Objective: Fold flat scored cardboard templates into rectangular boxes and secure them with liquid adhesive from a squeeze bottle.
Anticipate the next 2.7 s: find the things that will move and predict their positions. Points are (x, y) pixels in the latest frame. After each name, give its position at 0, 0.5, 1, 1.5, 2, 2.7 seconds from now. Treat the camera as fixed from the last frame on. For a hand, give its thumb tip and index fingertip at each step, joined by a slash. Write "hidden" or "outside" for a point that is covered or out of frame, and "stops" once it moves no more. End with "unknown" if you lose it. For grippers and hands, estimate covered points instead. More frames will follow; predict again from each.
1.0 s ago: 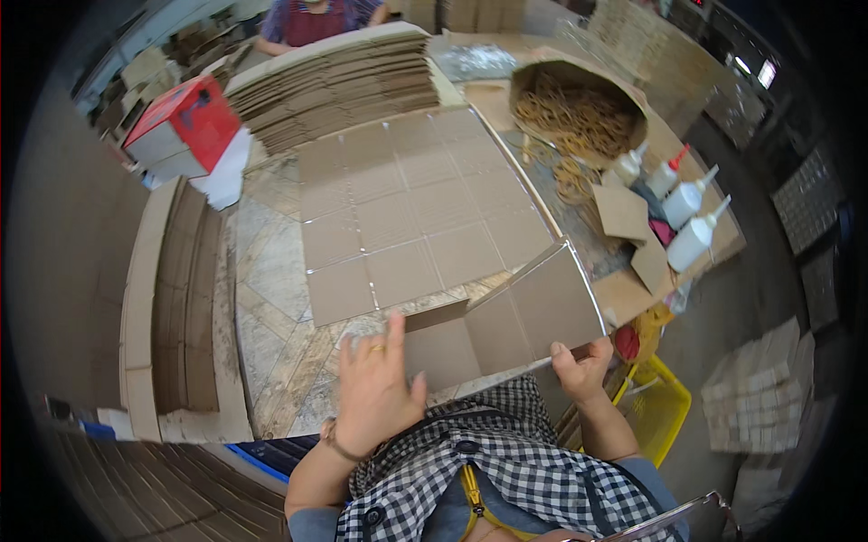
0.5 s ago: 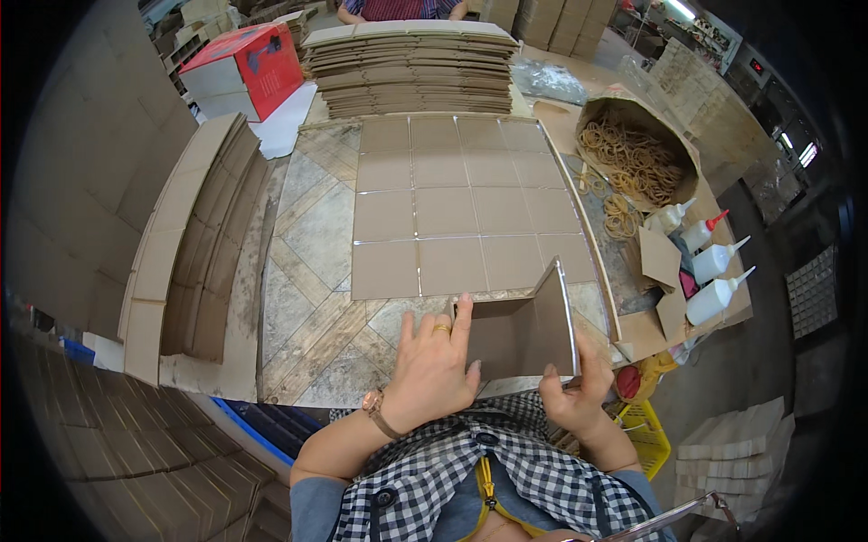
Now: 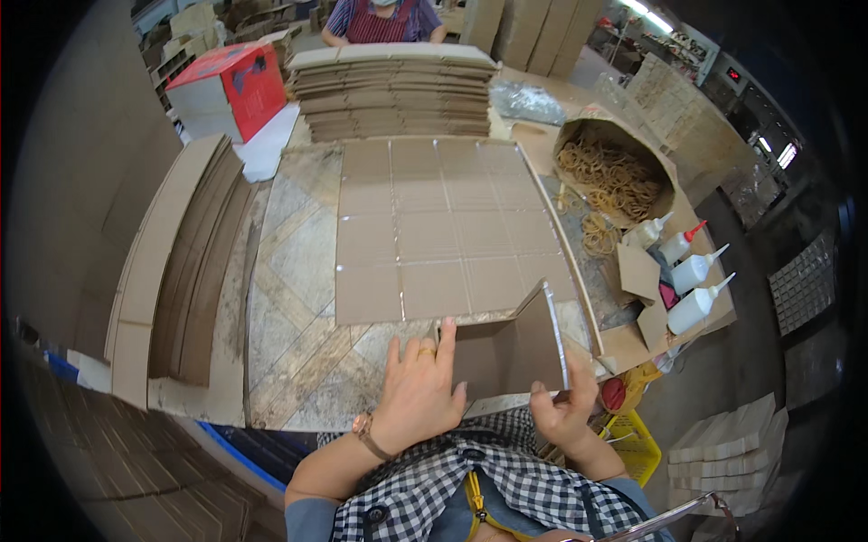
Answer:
scored brown cardboard box blank: (496, 352) (494, 355) (479, 358) (476, 361) (480, 367) (483, 365)
left hand: (459, 386)/(447, 319) (463, 389)/(446, 318) (440, 425)/(437, 351) (423, 404)/(448, 370) (422, 402)/(450, 372) (462, 323)/(454, 281)
right hand: (539, 385)/(553, 344) (537, 385)/(545, 345) (496, 397)/(482, 370) (620, 245)/(621, 237) (609, 215)/(609, 217) (469, 294)/(465, 283)

